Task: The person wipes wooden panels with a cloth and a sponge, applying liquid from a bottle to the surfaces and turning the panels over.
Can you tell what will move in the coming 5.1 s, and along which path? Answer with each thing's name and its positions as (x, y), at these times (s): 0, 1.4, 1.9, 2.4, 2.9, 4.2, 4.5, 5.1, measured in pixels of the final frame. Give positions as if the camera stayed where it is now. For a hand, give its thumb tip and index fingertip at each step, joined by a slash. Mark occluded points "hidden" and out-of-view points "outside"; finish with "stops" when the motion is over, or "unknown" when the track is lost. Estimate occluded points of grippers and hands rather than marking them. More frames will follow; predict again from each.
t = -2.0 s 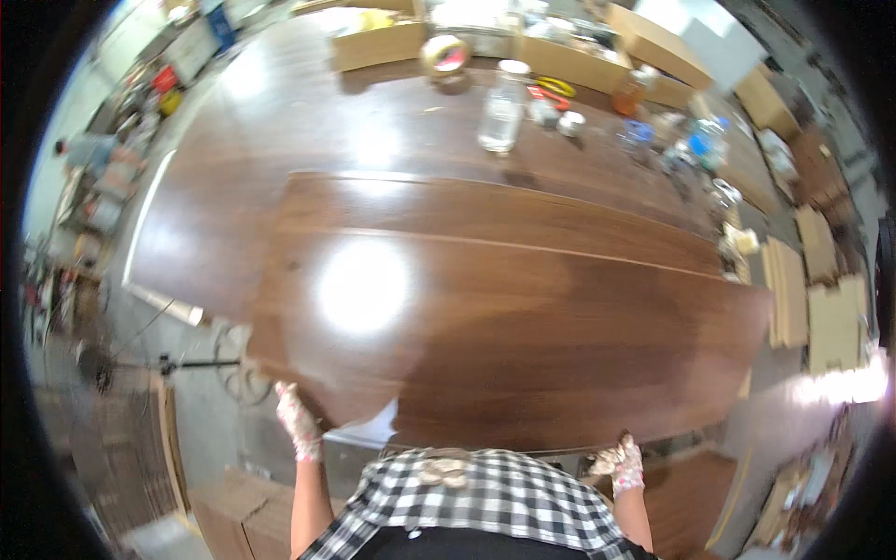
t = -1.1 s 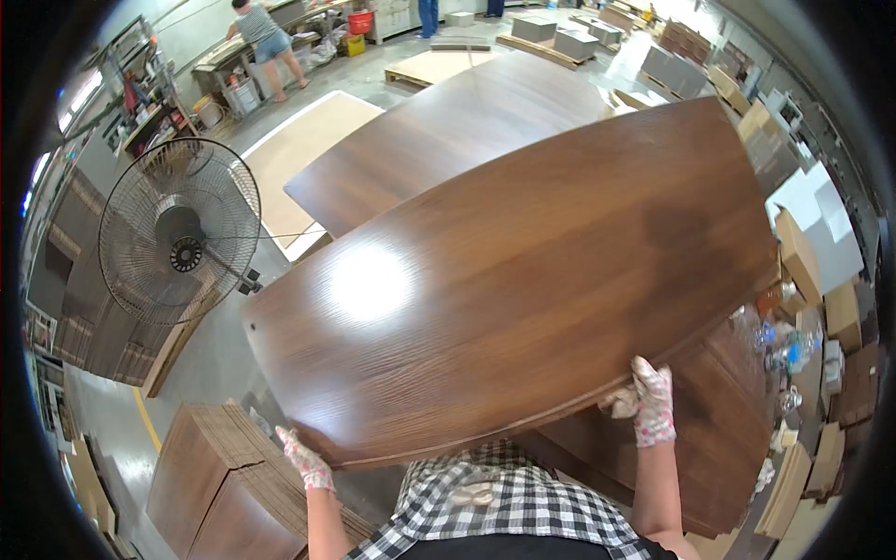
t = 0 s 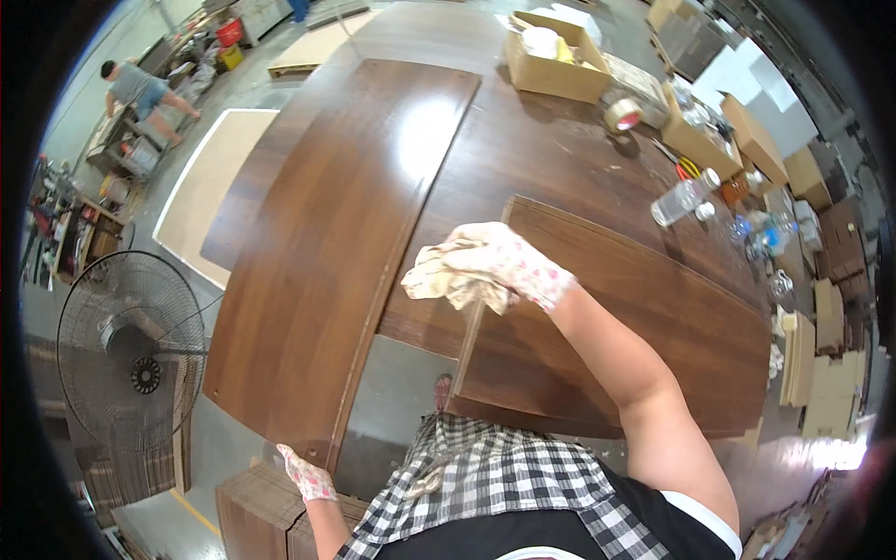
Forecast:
long brown wooden panel: (333, 245) (370, 180) stops
stained beige cloth: (451, 280) (657, 355) (622, 335) (742, 277) (689, 286) (601, 243) (547, 216) (557, 224)
clear bottle with white cap: (683, 199) (683, 199) (671, 196) (693, 216) (689, 251) (658, 189) stops
left hand: (275, 444)/(288, 434) (582, 286)/(592, 274) (659, 225)/(646, 182) (674, 237)/(676, 202) (663, 238)/(686, 220) (497, 216)/(464, 190) (509, 218)/(473, 191) (503, 221)/(468, 196)
right hand: (455, 260)/(455, 267) (672, 371)/(674, 360) (623, 360)/(623, 349) (754, 289)/(755, 278) (705, 283)/(698, 270) (599, 243)/(602, 241) (549, 220)/(556, 217) (553, 223)/(549, 220)

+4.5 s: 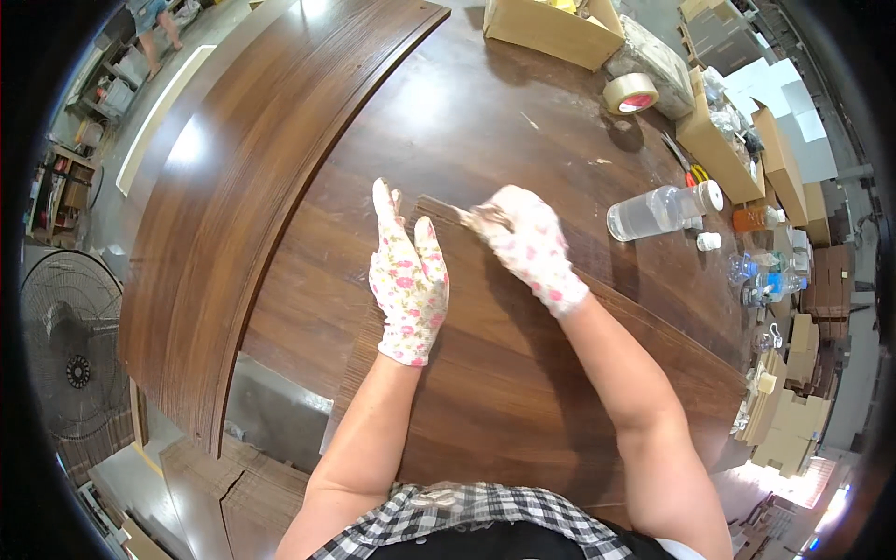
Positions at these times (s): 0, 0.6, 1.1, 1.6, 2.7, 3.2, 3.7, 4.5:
stained beige cloth: (483, 220) (493, 236) (465, 207) (418, 205) (434, 206) (721, 219) (714, 217) (690, 194)
left hand: (418, 225)/(369, 185) (405, 232)/(358, 194) (425, 229)/(373, 190) (420, 223)/(375, 187) (402, 220)/(363, 181) (386, 217)/(353, 182) (395, 215)/(361, 180) (398, 217)/(355, 182)
right hand: (484, 227)/(496, 222) (488, 233)/(484, 227) (464, 211)/(468, 209) (431, 210)/(427, 197) (451, 220)/(453, 212) (725, 239)/(728, 228) (723, 194)/(726, 183) (692, 214)/(697, 195)

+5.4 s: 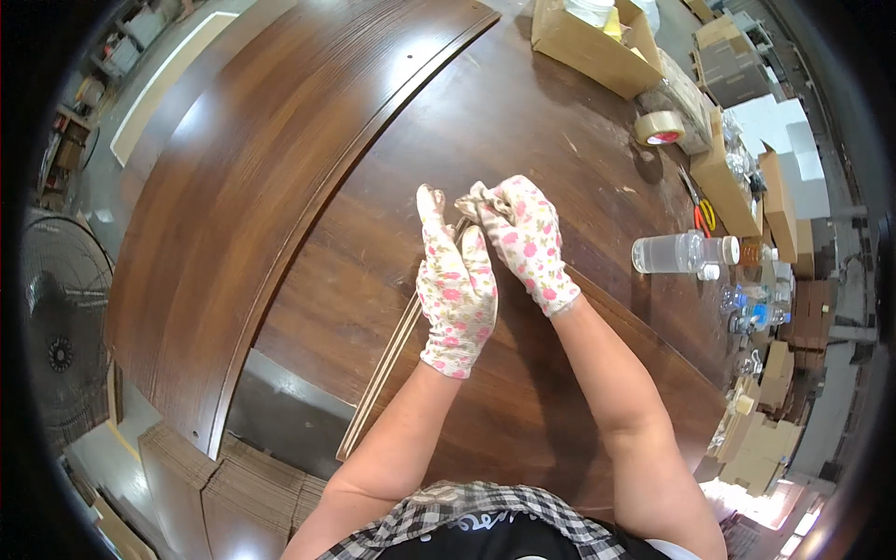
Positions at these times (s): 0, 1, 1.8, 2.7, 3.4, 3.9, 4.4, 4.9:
stained beige cloth: (476, 206) (593, 282) (608, 293) (688, 357) (652, 331) (692, 362) (682, 365) (631, 347)
left hand: (466, 230)/(421, 189) (463, 229)/(421, 187) (458, 224)/(415, 178) (447, 211)/(413, 170) (598, 299)/(626, 270) (616, 316)/(622, 296) (619, 314)/(623, 296) (630, 310)/(642, 284)
right hand: (489, 210)/(504, 212) (580, 271)/(588, 276) (590, 278)/(594, 285) (689, 348)/(680, 353) (656, 341)/(654, 338) (695, 371)/(691, 363) (682, 380)/(688, 369) (624, 365)/(645, 337)

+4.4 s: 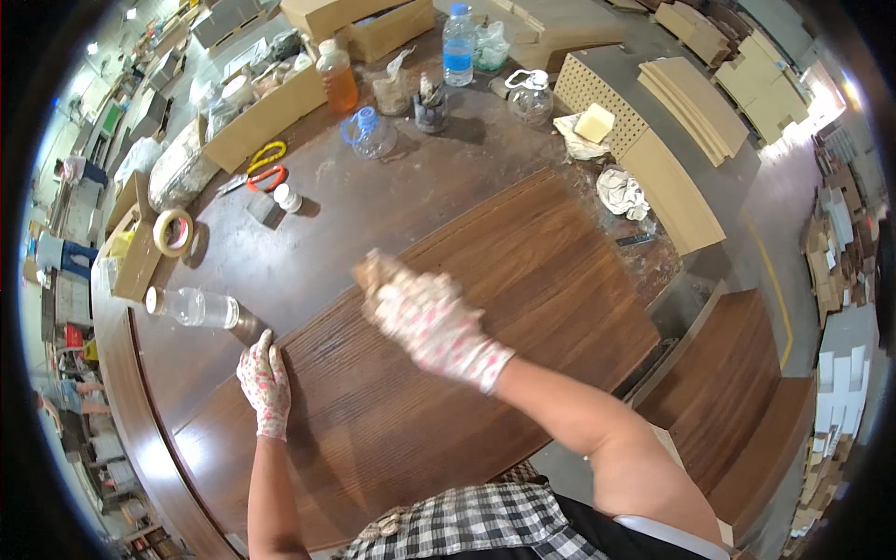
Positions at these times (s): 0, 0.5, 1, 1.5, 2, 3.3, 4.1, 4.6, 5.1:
stained beige cloth: (378, 277) (296, 359) (402, 250) (344, 279) (204, 463) (324, 484) (647, 291) (375, 365) (396, 298)
left hand: (272, 349)/(265, 333) (271, 338)/(251, 317) (263, 384)/(240, 363) (204, 460)/(183, 450) (206, 502)/(193, 494) (195, 494)/(185, 471) (316, 353)/(303, 327) (303, 305)/(299, 308) (314, 315)/(313, 319)
right hand: (414, 277)/(405, 258) (320, 369)/(294, 337) (398, 278)/(387, 267) (350, 308)/(334, 287) (235, 480)/(220, 470) (368, 480)/(367, 463) (640, 310)/(634, 298) (409, 387)/(389, 375) (428, 308)/(423, 280)

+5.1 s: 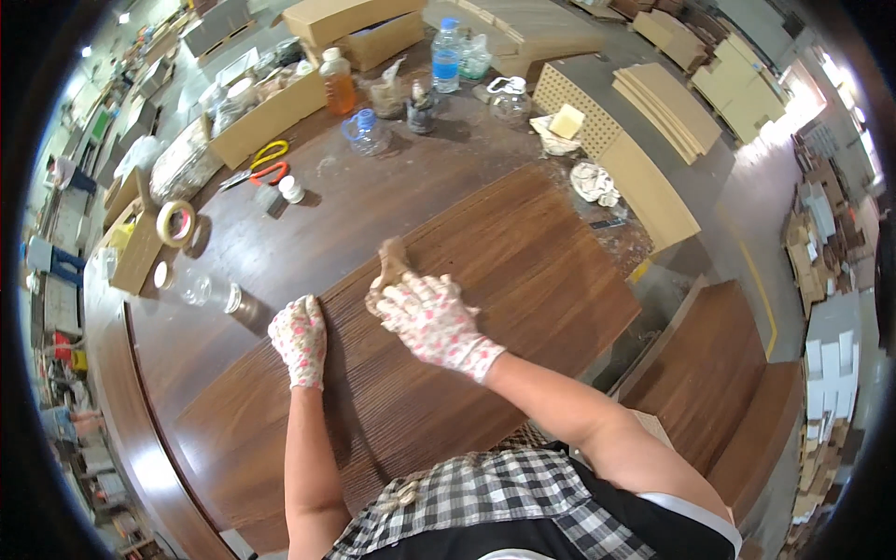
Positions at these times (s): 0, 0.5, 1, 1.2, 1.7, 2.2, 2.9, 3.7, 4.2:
stained beige cloth: (389, 276) (649, 296) (615, 278) (661, 294) (538, 212) (596, 230) (511, 293) (526, 287) (525, 288)
pale yellow sponge: (566, 122) (566, 122) (566, 122) (566, 122) (566, 122) (566, 122) (553, 125) (518, 175) (534, 167)
left hand: (312, 297)/(309, 303) (312, 289)/(307, 292) (308, 287)/(303, 291) (313, 281)/(307, 285) (289, 302)/(285, 301) (328, 288)/(304, 260) (515, 316)/(506, 287) (536, 311)/(530, 282) (528, 308)/(525, 285)
right hand: (418, 283)/(412, 258) (654, 294)/(647, 281) (609, 304)/(597, 293) (654, 306)/(650, 288) (542, 254)/(530, 235) (613, 258)/(608, 240) (557, 134)/(564, 107) (506, 187)/(512, 151) (540, 166)/(541, 138)

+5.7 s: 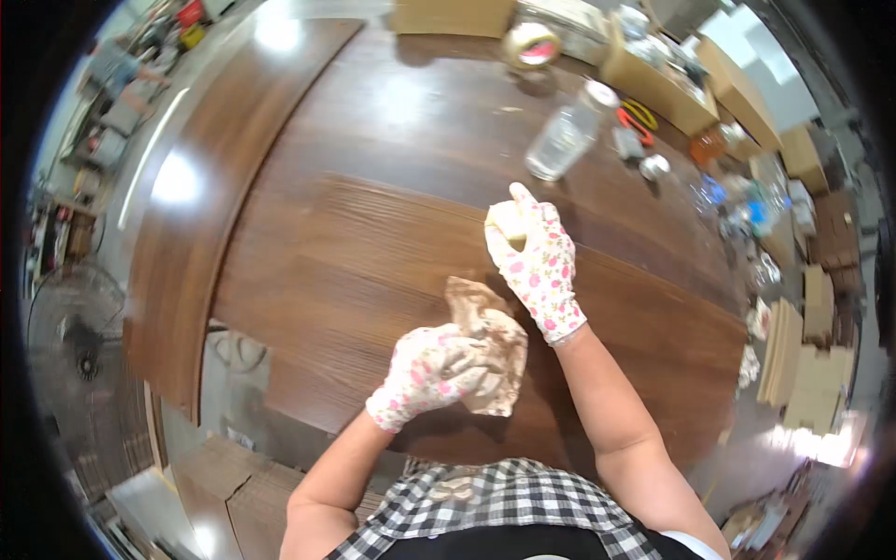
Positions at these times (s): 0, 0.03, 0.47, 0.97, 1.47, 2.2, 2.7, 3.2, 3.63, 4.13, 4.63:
stained beige cloth: (487, 343) (487, 347) (447, 351) (404, 258) (356, 209) (242, 201) (267, 170) (462, 234) (481, 243) (687, 308) (715, 321)
pale yellow sponge: (507, 224) (489, 219) (310, 177) (557, 275) (585, 299) (581, 296) (587, 298) (586, 297) (728, 369) (731, 370) (735, 372)
left hand: (481, 372)/(480, 351) (480, 373)/(478, 353) (456, 358)/(448, 360) (394, 269)/(398, 243) (337, 195)/(339, 182) (253, 199)/(241, 195) (274, 162)/(265, 165) (466, 224)/(478, 210) (479, 237)/(494, 218) (685, 307)/(691, 293) (718, 320)/(721, 311)
right hand: (491, 230)/(517, 188) (475, 226)/(501, 185) (311, 188)/(333, 151) (567, 276)/(582, 241) (592, 300)/(604, 270) (591, 295)/(599, 262) (601, 297)/(602, 266) (597, 295)/(602, 265) (733, 372)/(735, 365) (733, 377)/(732, 366) (739, 381)/(733, 367)

